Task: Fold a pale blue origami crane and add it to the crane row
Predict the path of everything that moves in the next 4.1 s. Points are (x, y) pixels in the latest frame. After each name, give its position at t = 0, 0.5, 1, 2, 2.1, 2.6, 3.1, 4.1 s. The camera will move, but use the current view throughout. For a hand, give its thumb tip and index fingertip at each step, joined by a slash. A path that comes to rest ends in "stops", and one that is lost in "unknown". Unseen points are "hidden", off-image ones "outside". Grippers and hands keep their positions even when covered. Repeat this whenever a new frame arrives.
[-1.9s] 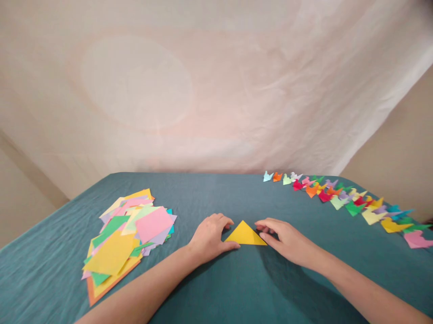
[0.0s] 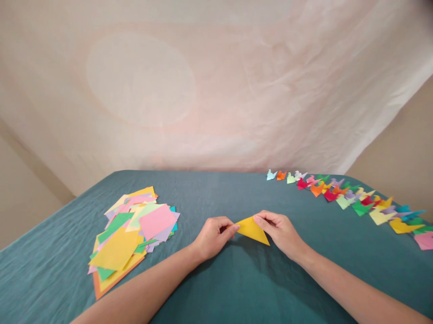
left hand: (239, 226)/(235, 239) (237, 223)/(235, 233) (239, 232)/(243, 218) (241, 236)/(243, 220) (241, 236)/(243, 220) (241, 235)/(242, 220) (238, 234)/(245, 224) (238, 234)/(238, 234)
right hand: (256, 218)/(254, 227) (252, 224)/(260, 234) (252, 224)/(260, 234) (257, 219)/(258, 235) (258, 219)/(257, 235) (257, 219)/(256, 234) (255, 220)/(252, 230) (254, 222)/(260, 233)

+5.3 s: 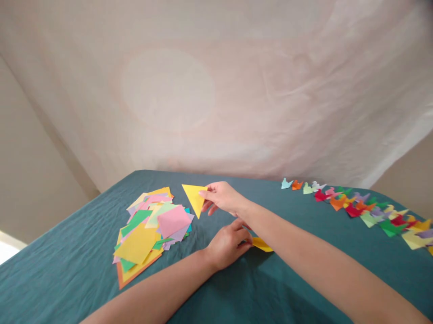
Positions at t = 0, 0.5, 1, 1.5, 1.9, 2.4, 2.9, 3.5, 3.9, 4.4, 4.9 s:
yellow folded origami paper: (261, 245) (262, 234) (261, 238) (262, 235) (262, 234) (261, 232) (264, 228) (261, 222) (260, 219) (260, 220) (257, 225)
yellow paper triangle: (195, 197) (180, 212) stops
left hand: (251, 246)/(254, 245) (251, 237)/(248, 233) (255, 239)/(251, 228) (256, 240)/(254, 227) (257, 244)/(255, 227) (259, 245)/(257, 227) (255, 234)/(248, 219) (252, 224)/(245, 215) (247, 219)/(243, 214) (243, 217)/(244, 213) (251, 230)/(249, 222)
right hand: (195, 192)/(198, 197) (261, 203)/(255, 200) (265, 233)/(265, 240) (265, 236)/(266, 241) (263, 243)/(261, 236) (263, 242)/(259, 233) (265, 237)/(262, 229) (273, 230)/(270, 222) (276, 228)/(273, 217) (277, 228)/(273, 220) (273, 236)/(268, 226)

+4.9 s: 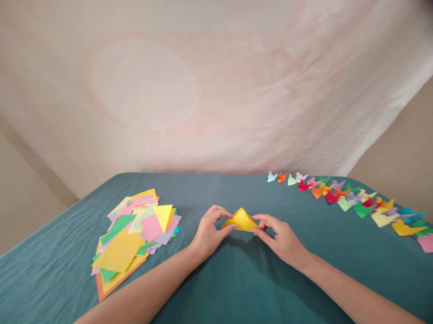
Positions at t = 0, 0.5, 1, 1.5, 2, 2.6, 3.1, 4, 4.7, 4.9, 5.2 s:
yellow folded origami paper: (241, 221) (243, 223) (252, 234) (250, 236) (251, 236) (247, 230) stops
left hand: (235, 226)/(233, 219) (236, 227)/(234, 227) (237, 234)/(240, 237) (234, 237)/(240, 238) (242, 242)/(245, 246) (240, 240)/(243, 242) (238, 238)/(240, 240) (257, 268)/(254, 232) stops
right hand: (256, 230)/(252, 220) (256, 233)/(250, 225) (260, 227)/(249, 226) (259, 228)/(254, 227) (262, 229)/(259, 234) (258, 246)/(247, 240) (256, 232)/(257, 243) (254, 227)/(253, 229) (254, 233)/(246, 230) stops

